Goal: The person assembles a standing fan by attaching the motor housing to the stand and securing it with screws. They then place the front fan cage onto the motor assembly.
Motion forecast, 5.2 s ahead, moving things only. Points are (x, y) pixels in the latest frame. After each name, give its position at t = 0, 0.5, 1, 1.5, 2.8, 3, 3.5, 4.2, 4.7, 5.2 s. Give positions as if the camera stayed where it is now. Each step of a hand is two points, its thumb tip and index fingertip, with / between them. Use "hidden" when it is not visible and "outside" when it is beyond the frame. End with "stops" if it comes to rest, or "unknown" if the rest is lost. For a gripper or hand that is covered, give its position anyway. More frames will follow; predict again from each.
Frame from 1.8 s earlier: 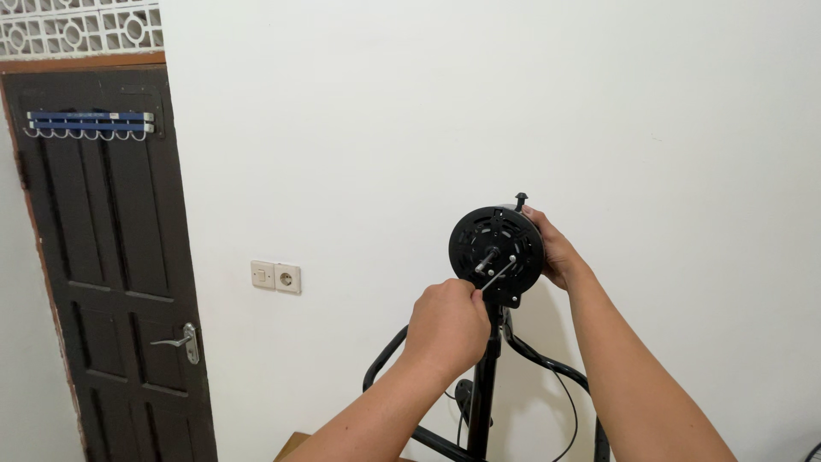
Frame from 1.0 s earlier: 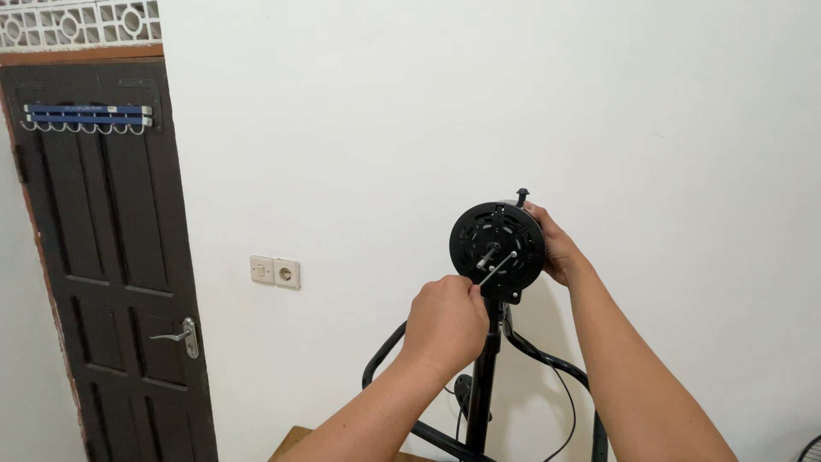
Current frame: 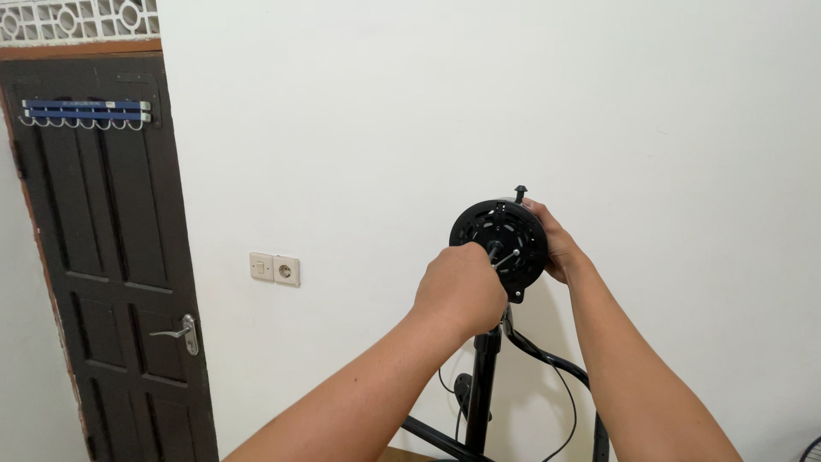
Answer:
screwdriver with orange and black handle: (496, 266) (507, 272) (488, 271) hidden (498, 263) (499, 252) (492, 284) (474, 281) (482, 275) (501, 264)
left hand: (482, 294)/(480, 299) (503, 322)/(494, 324) (470, 281)/(484, 300) (474, 307)/(478, 306) (488, 263)/(493, 271) (488, 259)/(496, 269) (477, 295)/(477, 296) (464, 291)/(465, 297) (470, 285)/(474, 302) (476, 303)/(474, 310)

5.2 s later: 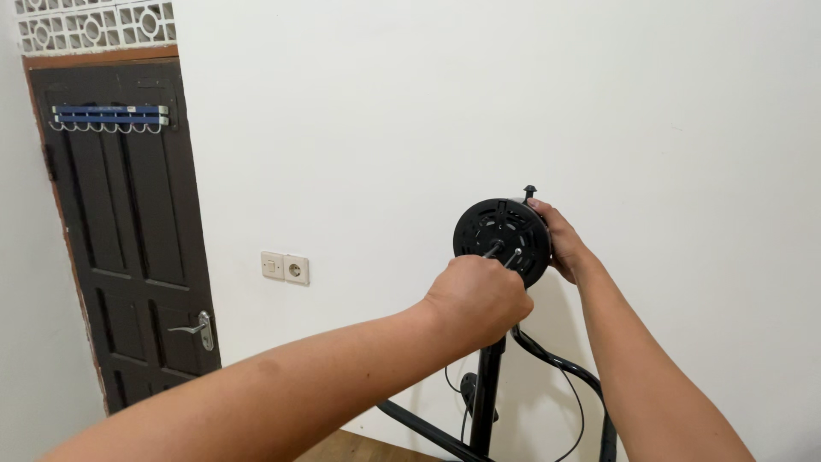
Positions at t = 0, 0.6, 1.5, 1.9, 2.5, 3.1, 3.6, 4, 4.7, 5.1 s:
screwdriver with orange and black handle: (508, 263) (492, 270) (496, 268) (489, 259) (499, 312) (511, 386) outside outside outside outside
black round fan motor housing: (502, 241) (504, 244) (505, 241) (503, 242) (509, 236) (460, 226) stops
left hand: (482, 301)/(480, 309) (476, 278)/(474, 303) (487, 275)/(493, 298) (467, 275)/(464, 293) (465, 283)/(469, 287) (509, 396)/(506, 414) outside outside outside outside
right hand: (538, 198)/(521, 222) (538, 199)/(518, 223) (541, 199)/(527, 211) (536, 198)/(522, 213) (539, 201)/(527, 216) (572, 267)/(565, 277) outside outside outside outside

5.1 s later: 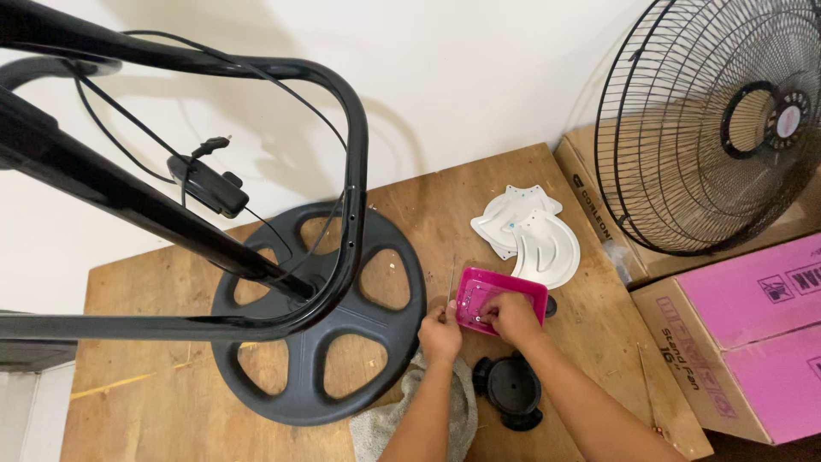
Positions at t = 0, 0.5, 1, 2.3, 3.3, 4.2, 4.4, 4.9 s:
screwdriver with orange and black handle: (449, 293) (430, 296) (442, 314) (104, 271) outside outside outside hidden
small silver screw: hidden (506, 283) (500, 296) hidden hidden outside hidden hidden
left hand: (453, 302)/(447, 311) (435, 304)/(432, 308) (447, 327)/(446, 322) (131, 311)/(158, 332) outside outside outside outside
right hand: (484, 319)/(482, 312) (507, 283)/(503, 288) (507, 302)/(499, 291) unknown

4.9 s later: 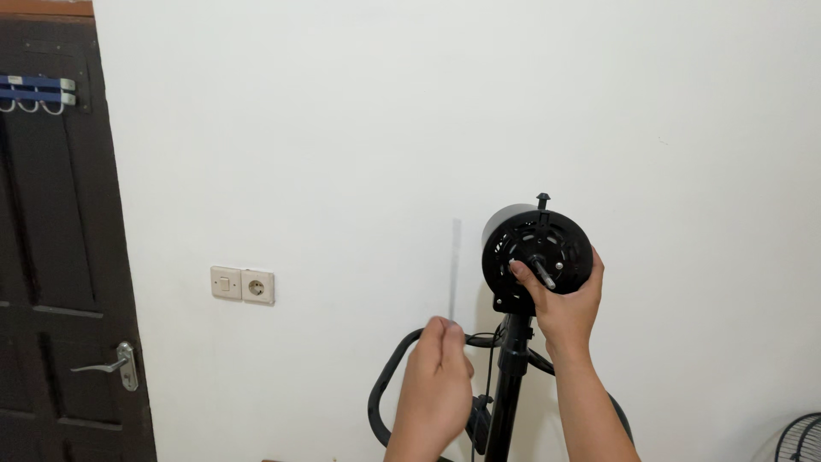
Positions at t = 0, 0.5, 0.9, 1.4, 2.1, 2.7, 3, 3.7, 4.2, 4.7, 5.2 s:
screwdriver with orange and black handle: (453, 298) (451, 260) (452, 256) (458, 258) (461, 244) (464, 243) (454, 247) (451, 258) (470, 240) (476, 317) (485, 317)
left hand: (464, 322)/(459, 342) (509, 275)/(479, 275) (507, 263)/(480, 275) (509, 264)/(482, 279) (513, 259)/(489, 276) (514, 253)/(486, 275) (509, 251)/(479, 268) (501, 254)/(480, 274) (488, 267)/(481, 284) (471, 340)/(469, 340) (482, 332)/(482, 341)
right hand: (513, 263)/(576, 242) (514, 266)/(574, 244) (514, 262)/(571, 242) (515, 267)/(570, 248) (559, 223)/(557, 228) (568, 230)/(566, 229) (524, 268)/(578, 235) (512, 260)/(580, 239) stops

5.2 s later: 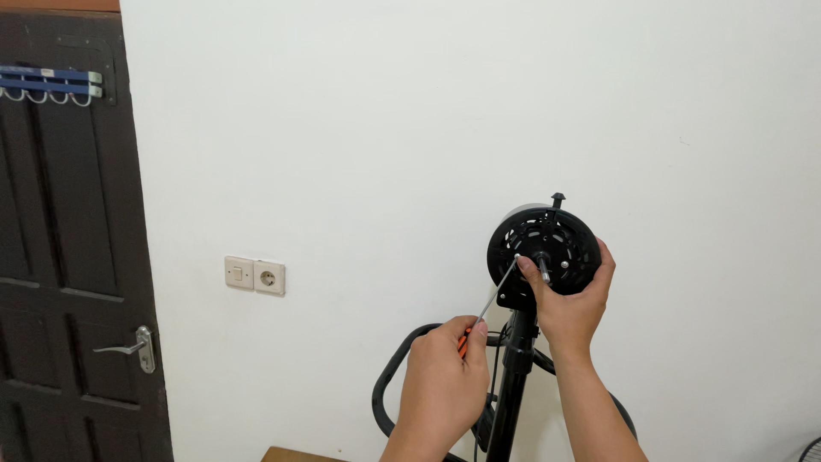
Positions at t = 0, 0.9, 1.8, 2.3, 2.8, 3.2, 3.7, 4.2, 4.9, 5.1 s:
screwdriver with orange and black handle: (485, 308) (483, 303) (498, 265) (478, 274) (484, 260) (504, 256) (486, 256) (478, 248) (468, 248) (467, 245)
black round fan motor housing: (543, 255) (544, 255) (538, 246) (545, 255) (532, 239) (536, 241) (536, 242) (532, 239) stops
small silver screw: (517, 257) (519, 256) (524, 235) stops
left hand: (480, 322)/(481, 332) (477, 316)/(480, 327) (480, 298)/(478, 302) (460, 266)/(465, 300) (474, 271)/(486, 281) (502, 281)/(490, 282) (472, 267)/(479, 283) (457, 235)/(465, 261) (441, 227)/(448, 275) (445, 242)/(442, 266)
right hand: (522, 259)/(592, 240) (523, 258)/(592, 238) (524, 267)/(580, 227) (602, 191)/(574, 203) (526, 196)/(527, 224) (529, 197)/(525, 222) (528, 195)/(524, 221) (524, 193)/(520, 220) stops

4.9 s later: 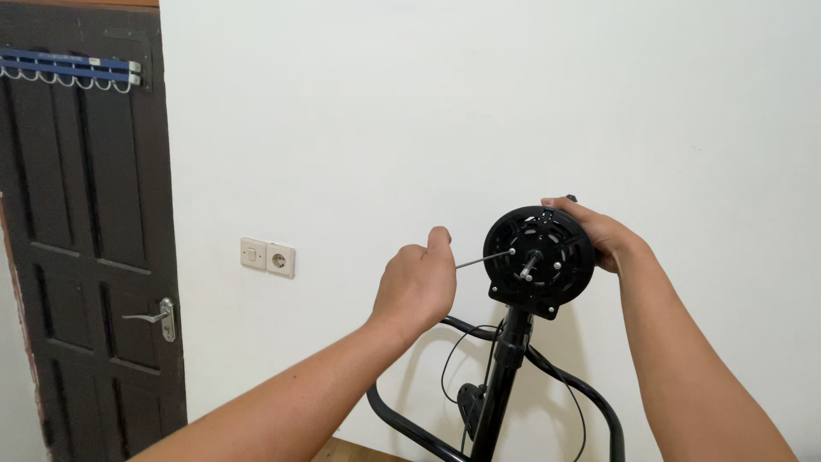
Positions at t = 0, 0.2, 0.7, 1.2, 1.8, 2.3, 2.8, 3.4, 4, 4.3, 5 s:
screwdriver with orange and black handle: (466, 263) (466, 259) (465, 262) (464, 265) (489, 265) (473, 265) (483, 264) (505, 257) (495, 257) stops
left hand: (436, 239)/(442, 292) (443, 255)/(437, 281) (486, 283)/(493, 286) (447, 255)/(430, 294) (473, 271)/(461, 283) (455, 267)/(445, 288) (461, 275)/(455, 295) (464, 305)/(469, 304) (478, 270)/(492, 282) (474, 287)/(479, 292) (480, 245)/(487, 266)
right hand: (548, 199)/(547, 233) (548, 199)/(546, 231) (551, 197)/(545, 221) (551, 201)/(544, 223) (548, 199)/(544, 227) (538, 199)/(544, 217) (539, 198)/(553, 217) (541, 199)/(549, 207) (547, 193)/(549, 207) (539, 196)/(554, 209) (549, 194)/(544, 208)

